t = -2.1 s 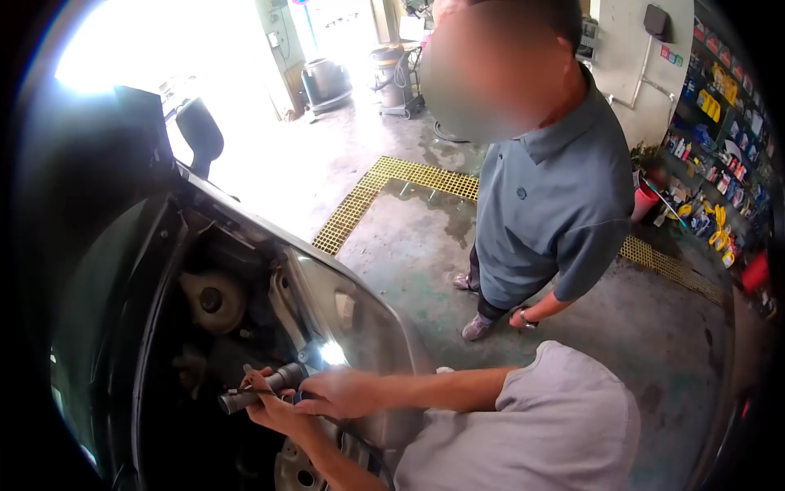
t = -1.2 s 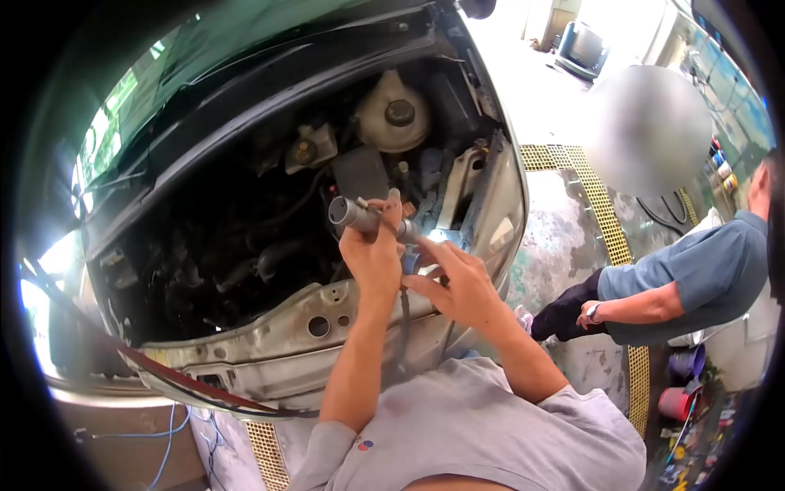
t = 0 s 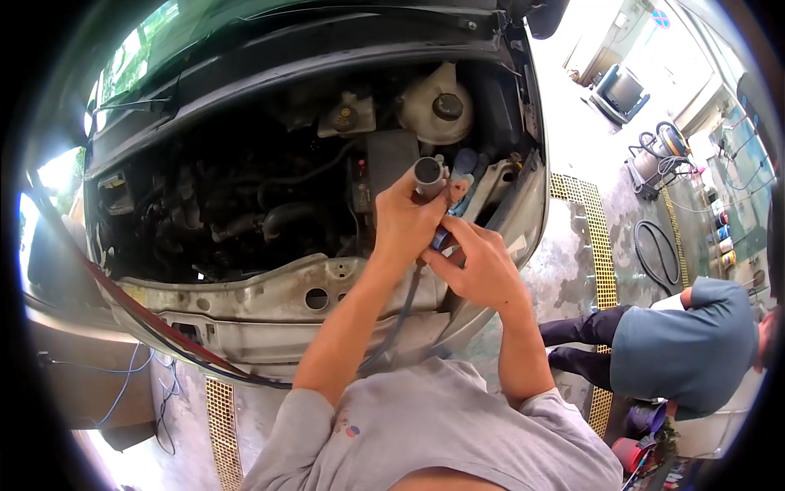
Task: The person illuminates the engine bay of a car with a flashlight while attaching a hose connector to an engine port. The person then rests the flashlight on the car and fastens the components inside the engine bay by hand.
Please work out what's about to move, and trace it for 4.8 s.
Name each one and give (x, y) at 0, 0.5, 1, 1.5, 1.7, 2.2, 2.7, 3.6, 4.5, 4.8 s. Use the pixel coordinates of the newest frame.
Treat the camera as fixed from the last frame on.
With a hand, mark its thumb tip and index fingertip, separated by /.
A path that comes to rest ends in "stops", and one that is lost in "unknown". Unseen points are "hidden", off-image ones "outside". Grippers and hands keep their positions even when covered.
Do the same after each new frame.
silver flashlight with strap: (429, 177) (386, 134) (232, 123) (269, 198) (221, 193) (316, 134) (350, 131) (180, 179) (150, 184) (142, 170)
blue hose with quick connector: (442, 238) (414, 184) (447, 86) (526, 130) (612, 129) (503, 58) (457, 145) (434, 75) (463, 75) (460, 80)
left hand: (452, 187)/(445, 183) (407, 141)/(397, 133) (258, 95)/(260, 82) (284, 185)/(265, 164) (220, 177)/(209, 154) (341, 126)/(329, 107) (370, 119)/(363, 108) (187, 169)/(201, 134) (133, 191)/(152, 154) (132, 167)/(150, 135)
right hand: (429, 256)/(439, 232) (401, 192)/(414, 177) (442, 77)/(440, 73) (536, 121)/(529, 119) (627, 121)/(620, 120) (476, 68)/(484, 47) (455, 149)/(446, 140) (390, 93)/(397, 82) (387, 85)/(389, 83) (382, 88)/(384, 83)

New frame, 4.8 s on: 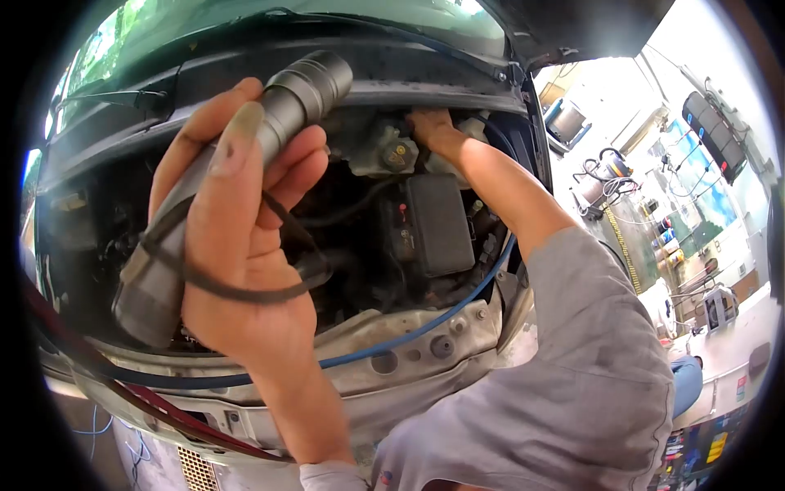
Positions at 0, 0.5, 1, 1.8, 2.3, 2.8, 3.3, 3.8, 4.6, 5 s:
silver flashlight with strap: (215, 172) (190, 156) (261, 131) (275, 134) (248, 152) (275, 150) (310, 140) (314, 138) (317, 138) (462, 231)
blue hose with quick connector: (491, 128) (487, 126) (482, 123) (481, 124) (485, 124) (481, 123) (472, 119) (467, 119) (485, 136) (623, 207)
left hand: (202, 156)/(239, 100) (184, 133)/(208, 102) (255, 111)/(275, 82) (286, 104)/(296, 85) (272, 102)/(274, 93) (286, 95)/(304, 90) (313, 98)/(323, 92) (313, 99)/(324, 96) (318, 97)/(329, 93) (465, 172)/(460, 181)
right hand: (411, 126)/(409, 121) (411, 128)/(409, 109) (413, 121)/(412, 108) (417, 128)/(412, 120) (415, 124)/(410, 114) (417, 132)/(413, 127) (413, 131)/(414, 127) (409, 129)/(414, 122) (428, 139)/(430, 121) (585, 235)/(620, 159)

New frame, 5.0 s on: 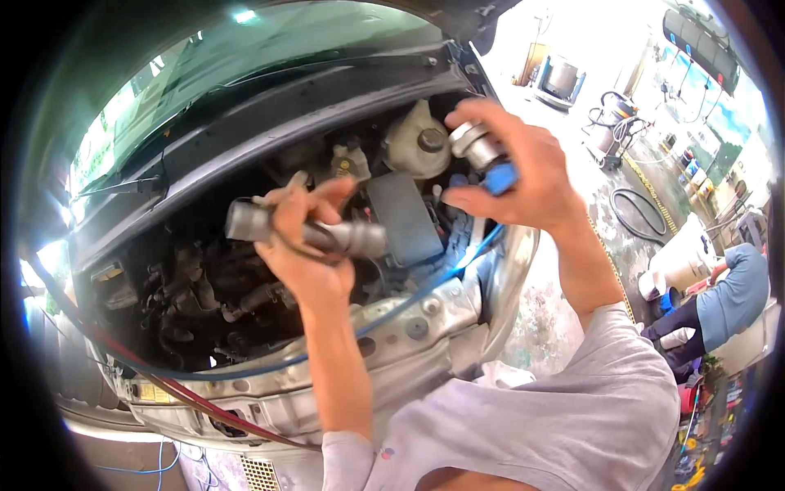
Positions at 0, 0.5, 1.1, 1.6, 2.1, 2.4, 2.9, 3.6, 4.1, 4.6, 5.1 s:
silver flashlight with strap: (309, 231) (598, 151) (617, 141) (575, 144) (549, 162) (523, 162) (437, 179) (392, 174) (393, 155) (390, 156) (339, 173)
blue hose with quick connector: (483, 156) (668, 168) (655, 149) (611, 147) (588, 158) (525, 172) (467, 113) (397, 142) (395, 127) (388, 122) (386, 130)
left hand: (291, 193)/(302, 196) (662, 145)/(614, 101) (652, 156)/(629, 123) (608, 160)/(597, 137) (582, 167)/(574, 143) (544, 152)/(523, 138) (433, 139)/(422, 144) (390, 140)/(392, 145) (385, 126)/(386, 127) (373, 126)/(383, 128) (320, 137)/(337, 147)
right hand: (440, 200)/(462, 108) (715, 221)/(648, 118) (668, 145)/(657, 136) (620, 164)/(621, 150) (585, 175)/(594, 140) (553, 210)/(536, 215) (555, 145)/(539, 139) (457, 113)/(446, 104) (431, 123)/(430, 114) (383, 130)/(383, 115) (384, 137)/(387, 116)

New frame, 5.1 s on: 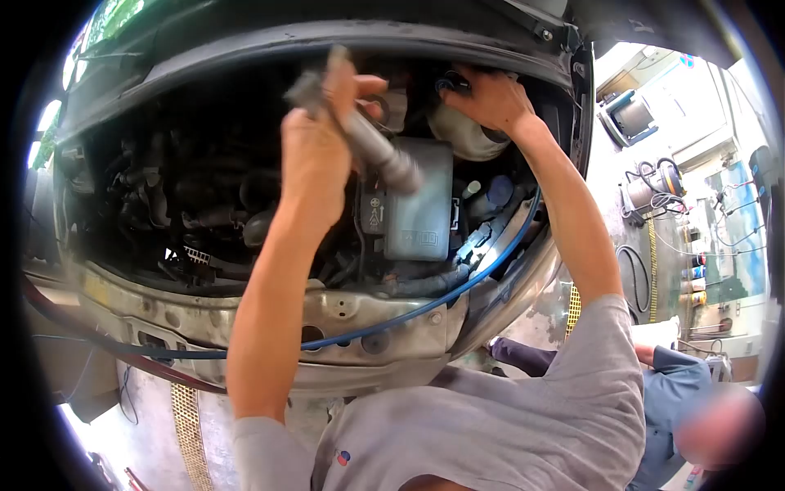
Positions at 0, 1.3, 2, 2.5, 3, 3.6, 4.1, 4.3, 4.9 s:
silver flashlight with strap: (358, 133) (189, 137) (207, 125) (211, 123) (224, 120) (190, 135) (173, 139) stops
blue hose with quick connector: (451, 85) (433, 81) (492, 80) (486, 80) (513, 80) (502, 70) (433, 75) stops
left hand: (348, 68)/(374, 87) (173, 107)/(201, 85) (174, 111)/(208, 88) (180, 112)/(210, 84) (196, 108)/(218, 77) (165, 118)/(189, 93) (152, 119)/(175, 106) (152, 118)/(176, 108) (157, 117)/(183, 110)
right hand: (444, 93)/(460, 68) (426, 88)/(429, 60) (427, 82)/(430, 80) (424, 92)/(432, 86) (424, 86)/(430, 80) (434, 77)/(437, 73) (427, 72)/(431, 72) (421, 74)/(428, 72) (418, 75)/(428, 75)

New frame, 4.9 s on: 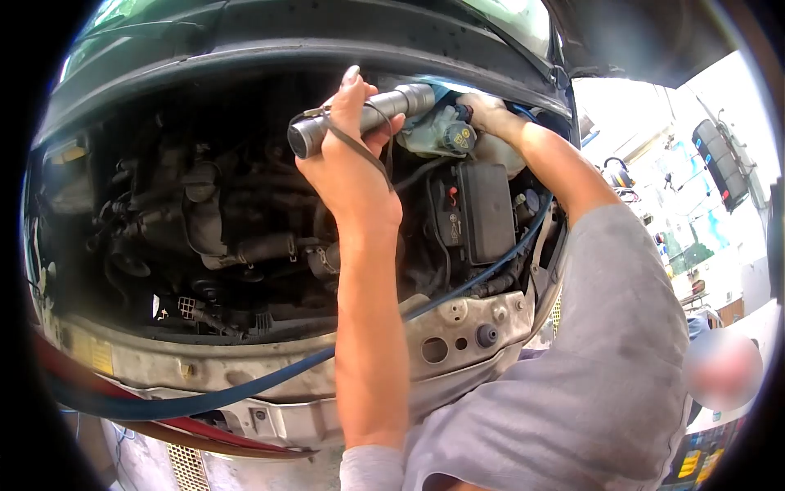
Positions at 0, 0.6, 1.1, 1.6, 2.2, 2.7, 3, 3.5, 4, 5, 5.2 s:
silver flashlight with strap: (363, 117) (347, 118) (362, 116) (431, 127) (405, 127) (451, 132) (448, 131) (425, 125) (460, 132) (496, 137) (491, 139)
blue hose with quick connector: (466, 110) (464, 111) (464, 111) (551, 194) (554, 187) (548, 197) (534, 227) (521, 122) (521, 117) stops
left hand: (353, 78)/(370, 87) (329, 81)/(350, 90) (348, 83)/(361, 86) (456, 96)/(449, 100) (418, 94)/(412, 101) (465, 106)/(458, 108) (460, 105)/(455, 109) (429, 100)/(421, 99) (458, 116)/(452, 99) (497, 117)/(482, 111) (492, 117)/(478, 111)
right hand: (459, 110)/(463, 110) (467, 120)/(467, 117) (458, 117)/(460, 116) (459, 119)/(449, 106) (458, 115)/(452, 110) (458, 118)/(453, 111) (456, 111)/(452, 104) (451, 108)/(451, 99) (470, 113)/(470, 105) stops

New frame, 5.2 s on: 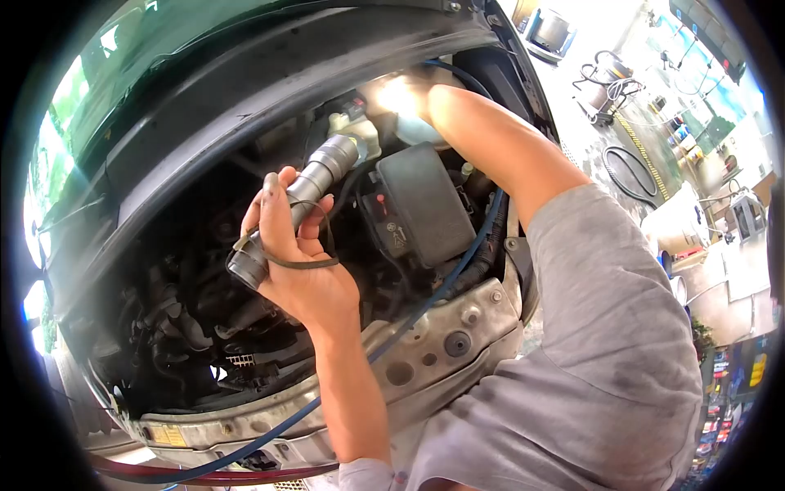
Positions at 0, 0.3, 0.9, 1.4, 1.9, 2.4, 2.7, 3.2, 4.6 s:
silver flashlight with strap: (294, 206) (261, 210) (231, 220) (210, 234) (285, 362) (511, 366) (493, 239) (479, 208) (656, 196)
blue hose with quick connector: (432, 65) (441, 66) (439, 65) (528, 198) (422, 352) (470, 95) (434, 102) (476, 138) (598, 170)
left hand: (268, 195)/(271, 178) (238, 196)/(245, 185) (210, 204)/(219, 192) (182, 225)/(194, 209) (238, 398)/(224, 328) (523, 409)/(457, 345) (502, 241)/(462, 206) (489, 186)/(472, 177) (660, 194)/(651, 186)
right hand: (373, 101)/(370, 84) (368, 102)/(362, 94) (378, 97)/(371, 89) (392, 117)/(390, 108) unknown

